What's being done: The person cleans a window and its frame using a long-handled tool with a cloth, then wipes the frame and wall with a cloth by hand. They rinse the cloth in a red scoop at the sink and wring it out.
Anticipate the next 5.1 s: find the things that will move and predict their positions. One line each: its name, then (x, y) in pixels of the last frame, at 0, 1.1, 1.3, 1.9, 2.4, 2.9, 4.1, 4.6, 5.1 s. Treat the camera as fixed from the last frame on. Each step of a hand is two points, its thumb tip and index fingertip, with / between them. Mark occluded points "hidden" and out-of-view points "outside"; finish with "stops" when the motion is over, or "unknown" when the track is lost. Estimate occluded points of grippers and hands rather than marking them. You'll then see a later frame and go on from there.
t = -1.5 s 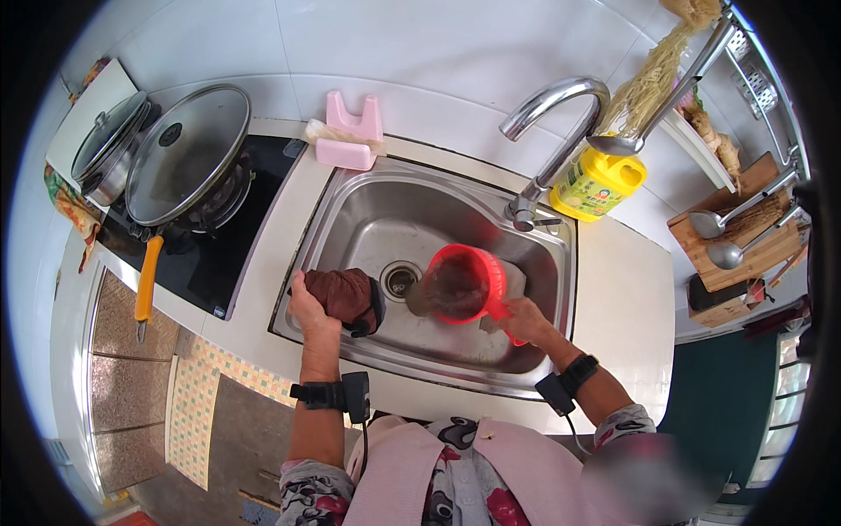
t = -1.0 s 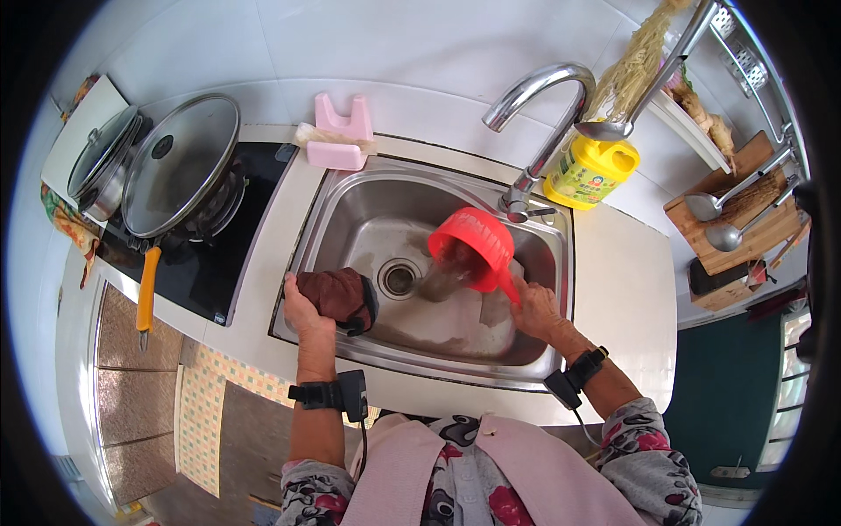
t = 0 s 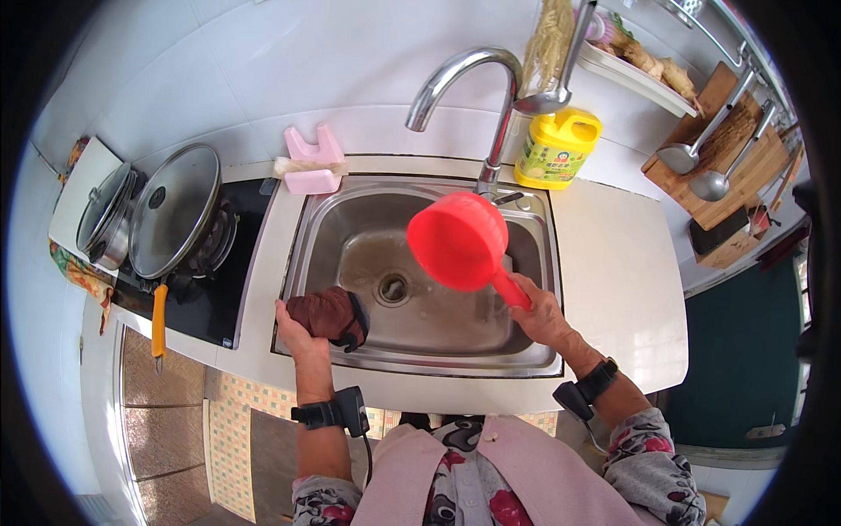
red plastic water scoop: (461, 245) (531, 266) (654, 257) (720, 429) (721, 370) (678, 313) (653, 310) (698, 307) (722, 313)
brown and black cloth: (328, 316) (375, 282) (419, 287) (484, 311) (485, 324) (433, 320) (428, 330) (473, 324) (464, 308)
left hand: (275, 298)/(292, 292) (352, 262)/(340, 255) (419, 269)/(396, 252) (490, 307)/(483, 293) (486, 324)/(482, 308) (436, 324)/(426, 314) (431, 338)/(420, 325) (476, 334)/(470, 322) (417, 326)/(422, 308)
right hand: (513, 306)/(509, 272) (558, 343)/(551, 319) (659, 352)/(649, 322) (706, 453)/(702, 447) (716, 396)/(712, 394) (672, 337)/(672, 333) (654, 331)/(650, 328) (702, 344)/(697, 335) (740, 368)/(729, 351)

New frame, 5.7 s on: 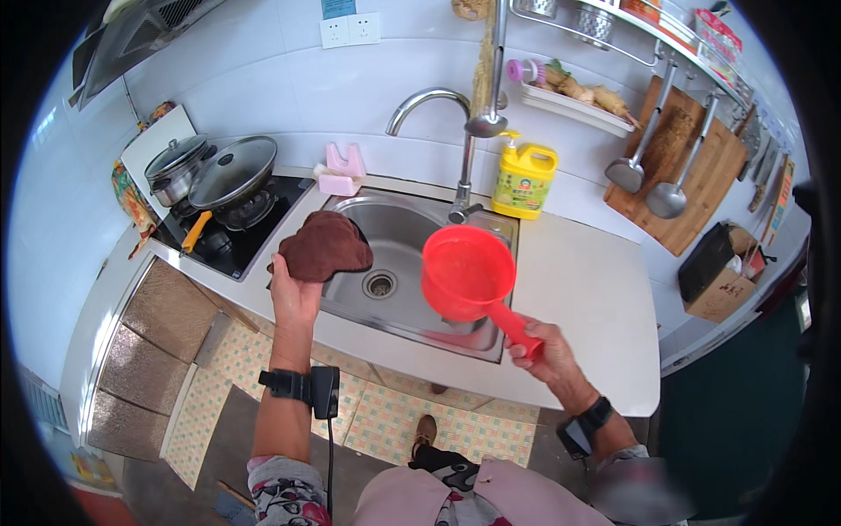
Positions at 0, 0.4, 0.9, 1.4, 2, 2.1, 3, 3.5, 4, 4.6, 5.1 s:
red plastic water scoop: (470, 276) (414, 279) (414, 286) (417, 299) hidden hidden hidden (375, 247) stops
brown and black cloth: (326, 246) (334, 244) (370, 241) (404, 264) hidden hidden hidden (404, 247) (404, 261) (412, 263) (417, 258)
left hand: (275, 252)/(295, 237) (283, 237)/(307, 231) (330, 220)/(351, 224) (396, 239)/(400, 248) (415, 319)/(423, 304) (417, 309)/(423, 294) (411, 292)/(423, 282) (391, 241)/(403, 232) (397, 229)/(413, 239) (411, 231)/(413, 244) (416, 231)/(416, 246)
right hand: (531, 326)/(508, 314) (452, 313)/(442, 308) (443, 317)/(438, 313) (457, 330)/(466, 318) (492, 402)/(499, 389) (495, 406)/(501, 391) (494, 375)/(495, 360) (429, 253)/(433, 254) (414, 240)/(413, 240) (424, 231)/(420, 239) (434, 238)/(425, 250)

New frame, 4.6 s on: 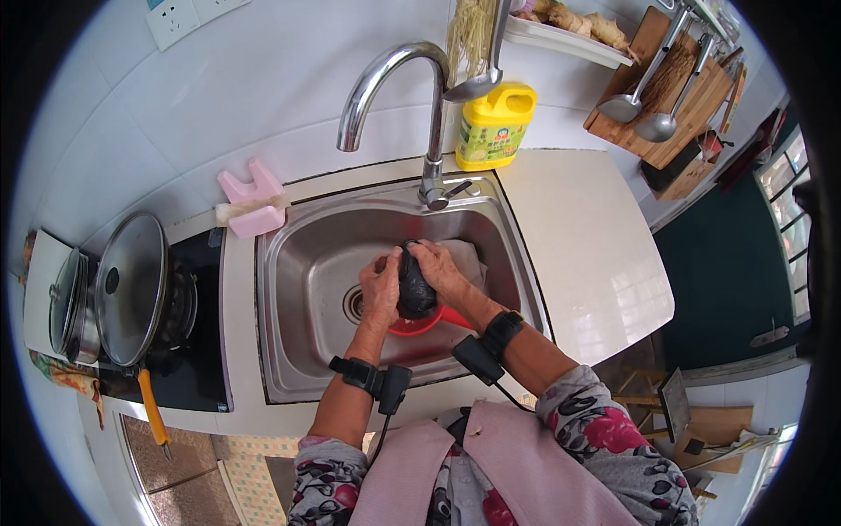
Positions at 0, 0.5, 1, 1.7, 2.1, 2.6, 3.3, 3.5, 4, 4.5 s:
brown and black cloth: (414, 285) (415, 274) (420, 290) (414, 287) (423, 294) (363, 91) (376, 201) (373, 161) (394, 180) (360, 286)
left hand: (393, 247)/(400, 258) (402, 247)/(407, 261) (411, 266)/(410, 275) (398, 265)/(408, 266) (409, 271)/(414, 270) (332, 387)/(311, 371) (332, 391)/(316, 380) (330, 390)/(317, 380) (331, 389)/(321, 382) (333, 282)/(354, 274)
right hand: (413, 242)/(404, 249) (422, 241)/(410, 255) (414, 257)/(402, 271) (403, 295)/(408, 253) (414, 289)/(415, 261) (372, 89)/(377, 56) (383, 188)/(369, 168) (377, 148)/(375, 115) (400, 166)/(404, 153) (358, 283)/(353, 254)

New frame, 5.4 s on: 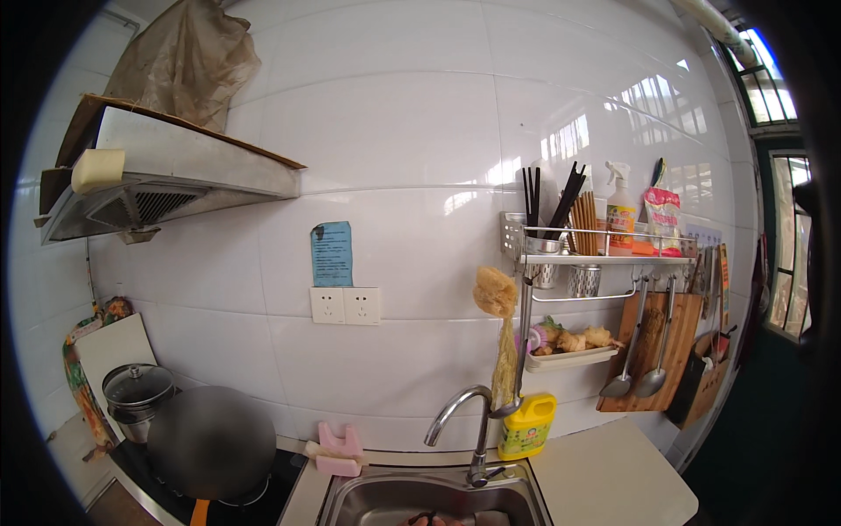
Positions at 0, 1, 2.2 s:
left hand: (422, 521)/(419, 516) outside/(427, 520) outside/(425, 521)
right hand: outside/(440, 510) (453, 523)/(457, 505) outside/(435, 514)

